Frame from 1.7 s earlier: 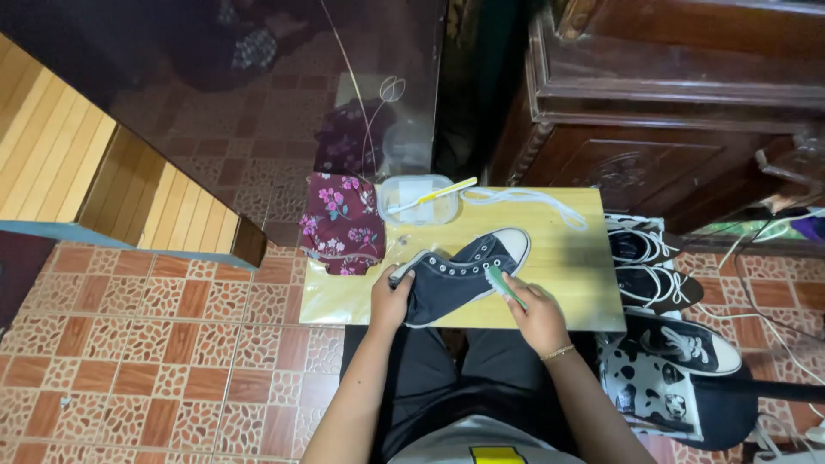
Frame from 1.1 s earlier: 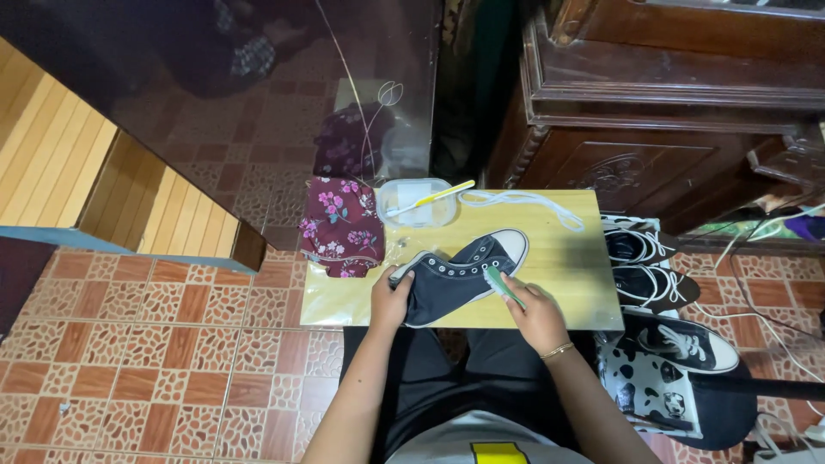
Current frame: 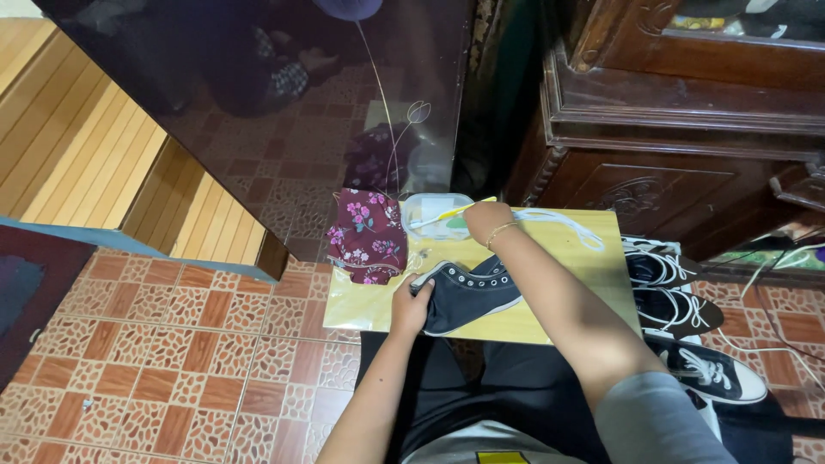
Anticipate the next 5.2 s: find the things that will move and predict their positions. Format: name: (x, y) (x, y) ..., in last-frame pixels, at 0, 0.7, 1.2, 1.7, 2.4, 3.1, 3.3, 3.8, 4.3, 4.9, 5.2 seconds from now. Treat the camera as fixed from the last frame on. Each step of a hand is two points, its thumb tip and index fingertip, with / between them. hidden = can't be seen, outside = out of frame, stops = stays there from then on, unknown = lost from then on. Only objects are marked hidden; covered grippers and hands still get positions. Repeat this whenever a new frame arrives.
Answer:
green scrubbing brush: (458, 222) (491, 277) (467, 303) (468, 305) (465, 317) (467, 283) (462, 305) (463, 295) (461, 318) (476, 329) (527, 309)
right hand: (477, 217)/(477, 224) (494, 292)/(491, 269) (477, 321)/(476, 305) (479, 320)/(479, 303) (475, 334)/(475, 317) (477, 296)/(480, 286) (473, 320)/(475, 307) (472, 311)/(478, 298) (471, 334)/(471, 319) (484, 348)/(483, 330) (532, 323)/(533, 305)

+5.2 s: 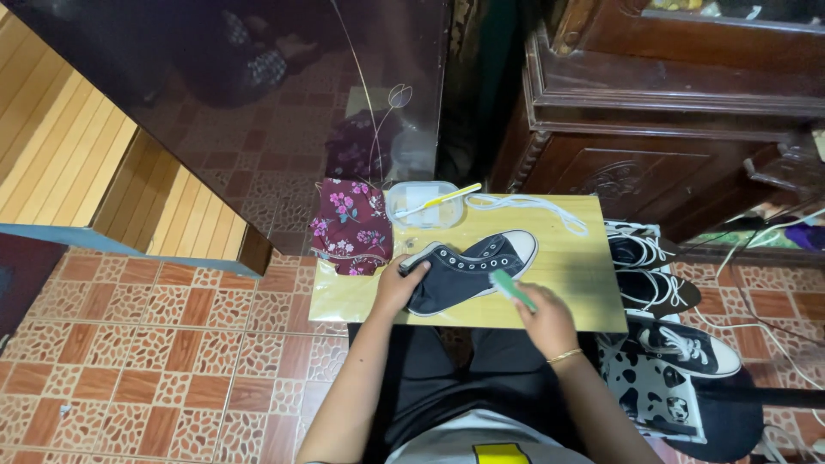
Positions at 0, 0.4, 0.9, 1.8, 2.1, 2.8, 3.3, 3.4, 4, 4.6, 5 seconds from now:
black high-top sneaker without laces: (465, 273) (481, 270) (483, 274) (482, 279) (482, 278) (480, 277) (477, 265) stops
green scrubbing brush: (511, 289) (543, 292) (472, 303) (518, 257) (539, 248) (554, 260) (493, 275) (477, 284) (461, 277) (437, 306) (470, 204)
left hand: (428, 267)/(420, 263) (438, 277)/(445, 274) (458, 310)/(455, 316) (460, 311)/(449, 320) (457, 308)/(451, 319) (453, 325)/(435, 287) (442, 295)/(448, 284) (441, 294)/(445, 281) (439, 296)/(417, 248) (440, 299)/(426, 249) (441, 293)/(440, 257)
right hand: (516, 302)/(517, 285) (546, 306)/(546, 290) (487, 314)/(484, 302) (524, 271)/(530, 264) (545, 263)/(548, 257) (556, 275)/(563, 263) (509, 296)/(502, 271) (495, 299)/(489, 277) (477, 294)/(471, 276) (458, 315)/(449, 303) (488, 211)/(480, 200)

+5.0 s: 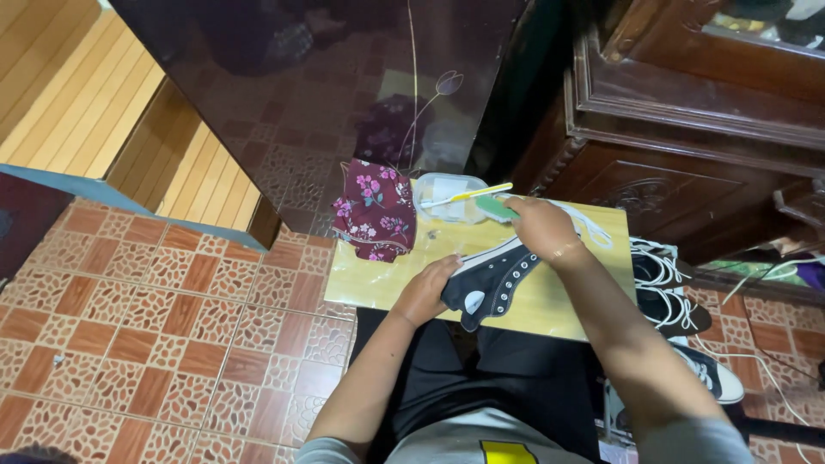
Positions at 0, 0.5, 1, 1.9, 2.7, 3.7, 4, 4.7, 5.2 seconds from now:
green scrubbing brush: (496, 209) (471, 203) (488, 201) (466, 209) (463, 201) (465, 269) (458, 277) (450, 292) (452, 298)
left hand: (455, 295)/(460, 259) (453, 289)/(465, 262) (448, 285)/(462, 252) (448, 283)/(460, 251) (447, 284)/(460, 251) (451, 289)/(431, 233) (451, 289)/(435, 235) (450, 289)/(441, 238) (447, 289)/(441, 238)
right hand: (514, 219)/(507, 205) (492, 198)/(490, 203) (506, 206)/(499, 202) (483, 216)/(477, 210) (480, 218)/(479, 215) (478, 288)/(474, 271) (476, 288)/(468, 270) (463, 306)/(461, 289) (466, 314)/(460, 292)

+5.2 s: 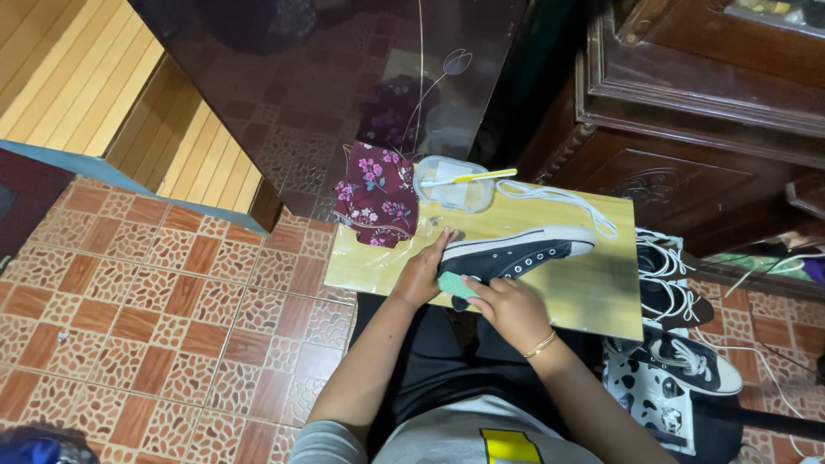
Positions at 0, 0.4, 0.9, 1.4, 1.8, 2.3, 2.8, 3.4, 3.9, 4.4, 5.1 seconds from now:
black high-top sneaker without laces: (508, 258) (509, 257) (505, 256) (508, 264) (510, 266) (503, 265) (499, 261) (497, 271) (496, 265) (490, 252) (496, 261)
green scrubbing brush: (456, 286) (454, 289) (558, 244) (580, 239) (536, 255) (499, 265) (477, 274) (506, 263) (555, 241) (572, 249) (572, 251)
left hand: (451, 276)/(446, 224) (450, 277)/(447, 226) (452, 281)/(463, 244) (454, 285)/(464, 256) (457, 286)/(476, 266) (452, 281)/(463, 266) (449, 281)/(453, 250) (448, 285)/(463, 257) (447, 282)/(457, 246) (439, 274)/(443, 239) (445, 274)/(446, 245)
right hand: (471, 302)/(465, 280) (468, 306)/(465, 286) (559, 264)/(572, 254) (580, 255)/(586, 234) (541, 269)/(545, 259) (513, 286)/(515, 264) (487, 293)/(489, 267) (513, 282)/(517, 266) (559, 264)/(564, 237) (579, 266)/(582, 246) (575, 269)/(578, 249)

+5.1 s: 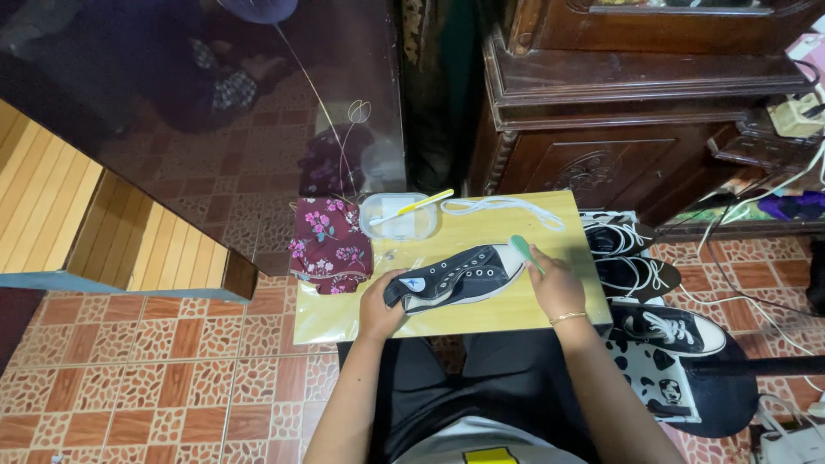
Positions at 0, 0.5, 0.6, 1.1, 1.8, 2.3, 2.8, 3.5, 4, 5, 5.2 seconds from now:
green scrubbing brush: (523, 251) (504, 258) (501, 260) (520, 254) (516, 264) (527, 258) (519, 266) (525, 266) (513, 276) (529, 269) (506, 282)
right hand: (529, 267)/(530, 247) (513, 276)/(513, 255) (510, 277)/(510, 256) (529, 270)/(529, 252) (524, 280)/(523, 260) (536, 273)/(534, 255) (525, 280)/(523, 262) (527, 272)/(528, 258) (518, 282)/(517, 266) (531, 278)/(529, 263) (514, 295)/(512, 278)

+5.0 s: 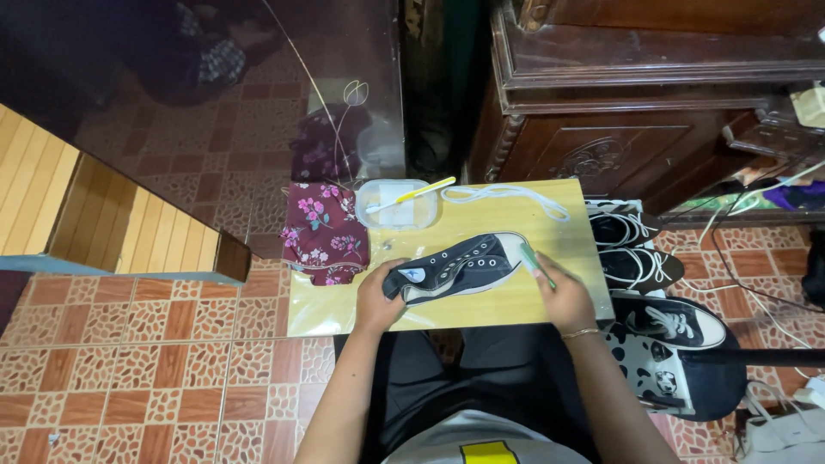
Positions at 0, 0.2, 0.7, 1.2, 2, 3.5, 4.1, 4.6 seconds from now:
green scrubbing brush: (534, 262) (510, 275) (534, 268) (518, 281) (507, 287) (501, 266) (486, 268) (476, 278)
left hand: (412, 291)/(405, 262) (410, 290)/(404, 261) (408, 291)/(401, 262) (409, 289)/(402, 262) (410, 290)/(403, 261) (409, 291)/(403, 264) (420, 307)/(412, 269) (423, 309)/(412, 271)
right hand: (536, 271)/(534, 256) (517, 289)/(515, 270) (540, 281)/(539, 262) (525, 299)/(524, 275) (515, 307)/(513, 282) (510, 285)/(512, 262) (501, 287)/(501, 267) (489, 295)/(489, 277)

